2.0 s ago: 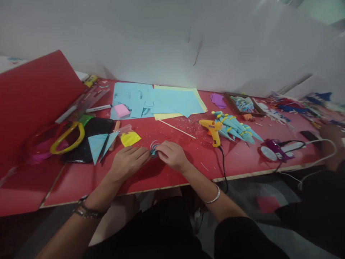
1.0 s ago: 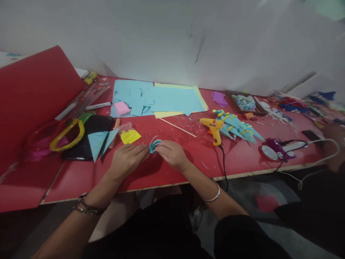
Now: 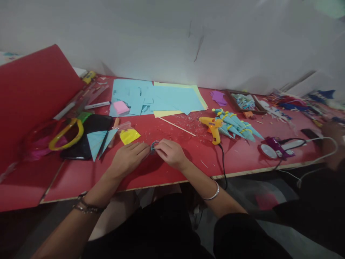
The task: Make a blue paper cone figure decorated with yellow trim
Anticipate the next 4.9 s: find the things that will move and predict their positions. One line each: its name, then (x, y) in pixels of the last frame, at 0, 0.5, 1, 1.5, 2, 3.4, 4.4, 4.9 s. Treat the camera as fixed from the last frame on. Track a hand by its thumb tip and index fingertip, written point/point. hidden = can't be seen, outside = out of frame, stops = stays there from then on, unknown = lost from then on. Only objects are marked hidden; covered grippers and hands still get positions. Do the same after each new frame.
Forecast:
blue paper swirl ornament: (153, 147) (153, 147) (152, 151) (151, 151) (151, 151) (148, 160) (147, 156) (146, 150)
light blue paper cone piece: (96, 142) (96, 142) (96, 142) (96, 142) (96, 142) (96, 142) (101, 137) (99, 133)
left hand: (148, 151)/(148, 152) (150, 151)/(147, 153) (148, 149)/(147, 148) (154, 156)/(153, 145) (155, 160)/(155, 145) (145, 153)/(151, 138) (111, 140)/(101, 126) (100, 138)/(88, 127)
right hand: (155, 149)/(154, 151) (155, 149)/(154, 152) (156, 149)/(160, 152) (154, 153)/(159, 155) (150, 155)/(157, 155) (148, 161)/(146, 144) (149, 157)/(152, 135) (144, 149)/(148, 133)

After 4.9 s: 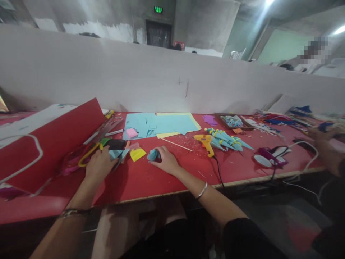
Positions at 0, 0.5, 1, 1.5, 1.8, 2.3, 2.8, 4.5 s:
blue paper swirl ornament: (153, 155) (147, 153) (147, 153) (147, 153) (147, 153) (147, 153) (147, 153) (154, 145)
light blue paper cone piece: (115, 154) (130, 144) (146, 134) (151, 141) (157, 147) (156, 146) (160, 140) (163, 137)
right hand: (150, 164)/(154, 150) (154, 149)/(155, 142) (160, 145)/(160, 137) (155, 150)/(151, 143) (153, 154)/(151, 139) (152, 149)/(152, 137) (157, 143)/(154, 140) (159, 143)/(159, 139)

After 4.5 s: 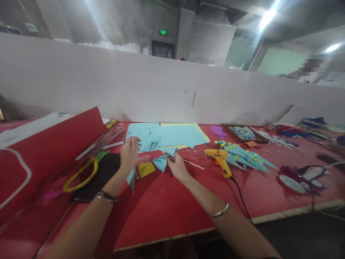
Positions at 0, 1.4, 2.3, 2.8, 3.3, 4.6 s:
blue paper swirl ornament: (161, 163) (165, 161) (167, 162) (169, 158) stops
light blue paper cone piece: (170, 151) (173, 149) (177, 148) (184, 144) (178, 146) (177, 146)
right hand: (166, 159)/(165, 154) (170, 156)/(169, 151) (174, 153)/(171, 149) (178, 150)/(178, 145) (172, 153)/(171, 149) (171, 156)/(171, 151)

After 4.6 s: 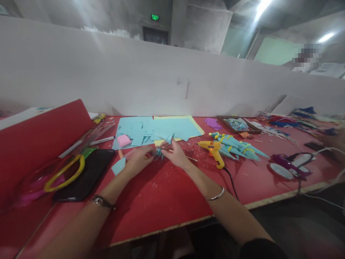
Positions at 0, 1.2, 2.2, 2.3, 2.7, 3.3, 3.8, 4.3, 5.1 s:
light blue paper cone piece: (169, 139) (170, 140) (170, 140) (170, 140) (169, 141) (159, 144) (152, 154) (146, 149) (144, 147)
yellow hot glue gun: (212, 148) (212, 148) (212, 148) (212, 148) (212, 148) (212, 148) (212, 148) (212, 148) (205, 124)
left hand: (153, 156)/(156, 155) (154, 155)/(155, 157) (144, 148)/(148, 149) (145, 146)/(148, 148) (137, 145)/(145, 137) (151, 150)/(155, 139) (153, 155)/(154, 149) (153, 149)/(148, 150) (150, 149)/(146, 151)
right hand: (162, 150)/(162, 145) (164, 148)/(164, 144) (167, 144)/(167, 145) (168, 145)/(166, 144) (165, 146)/(164, 141) (163, 149)/(162, 152) (159, 157)/(151, 157) (187, 159)/(185, 162) (204, 133)/(203, 133)

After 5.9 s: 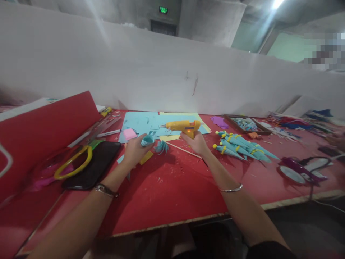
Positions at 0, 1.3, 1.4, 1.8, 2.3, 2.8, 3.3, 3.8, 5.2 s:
yellow hot glue gun: (184, 127) (176, 135) (175, 136) (172, 139) (174, 138) stops
left hand: (153, 142)/(147, 146) (149, 144)/(145, 141) (147, 144)/(145, 141) (145, 145)/(145, 142) (146, 146)/(146, 142) (152, 146)/(148, 145) (153, 146)/(147, 146) (153, 146)/(147, 144) (159, 147)/(153, 144)
right hand: (181, 133)/(181, 136) (174, 145)/(175, 145) (174, 146)/(174, 144) (175, 149)/(173, 145) (180, 145)/(174, 137) (182, 142)/(177, 130) (182, 140)/(179, 134) (177, 141)/(179, 132) (178, 139)/(180, 132)

